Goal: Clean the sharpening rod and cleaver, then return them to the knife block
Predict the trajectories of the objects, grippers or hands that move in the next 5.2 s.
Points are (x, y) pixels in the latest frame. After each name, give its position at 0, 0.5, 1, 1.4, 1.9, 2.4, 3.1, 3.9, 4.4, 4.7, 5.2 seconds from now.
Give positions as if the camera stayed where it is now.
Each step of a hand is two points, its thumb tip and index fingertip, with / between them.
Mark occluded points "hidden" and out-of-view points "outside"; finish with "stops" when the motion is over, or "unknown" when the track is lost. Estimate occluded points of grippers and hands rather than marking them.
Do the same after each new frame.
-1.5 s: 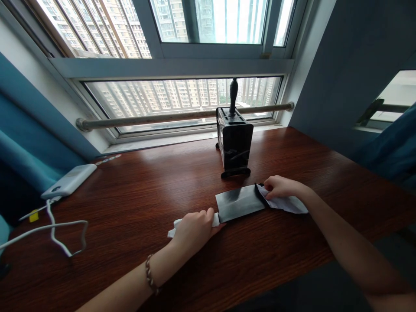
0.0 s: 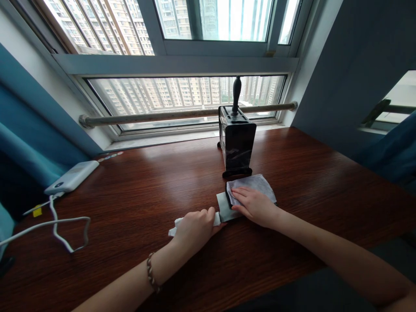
cleaver with white-wrapped handle: (224, 210) (228, 207) (230, 201) (231, 186) (220, 182) (218, 135) (214, 61) (219, 62) (217, 48) (224, 71) (224, 86)
grey and black cleaning cloth: (252, 190) (281, 195) (289, 190) (304, 167) (292, 184) (287, 182) (286, 180) (289, 180) (289, 179) (290, 177) (291, 176)
left hand: (222, 222)/(210, 221) (222, 221)/(209, 220) (220, 214)/(210, 212) (210, 213)/(194, 183) (175, 168)/(171, 175) unknown
right hand: (232, 208)/(230, 193) (254, 193)/(257, 196) (263, 175)/(268, 180) (279, 158)/(277, 159) (266, 168)/(263, 170) (265, 168)/(263, 170) (265, 167)/(264, 170) stops

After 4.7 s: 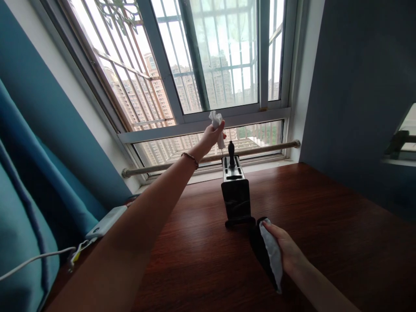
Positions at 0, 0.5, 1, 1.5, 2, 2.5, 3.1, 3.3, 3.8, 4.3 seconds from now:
cleaver with white-wrapped handle: (220, 139) (223, 145) (224, 149) (224, 153) stops
grey and black cleaning cloth: (268, 252) (268, 251) (263, 243) (247, 257) (238, 245) (297, 261) (288, 256) stops
black knife block: (236, 192) (236, 192) (236, 192) (236, 192) (236, 192) (236, 192) (236, 192) (236, 192) (235, 191) (250, 181)
left hand: (224, 122)/(223, 131) (229, 144)/(226, 152) unknown
right hand: (261, 224)/(260, 226) (261, 223)/(260, 227) (265, 218)/(261, 224) (268, 218)/(255, 228) (261, 228)/(256, 221) (334, 295)/(311, 269) (274, 239)/(269, 222) (238, 214)/(259, 193) (233, 202)/(248, 189) (264, 193)/(263, 186)

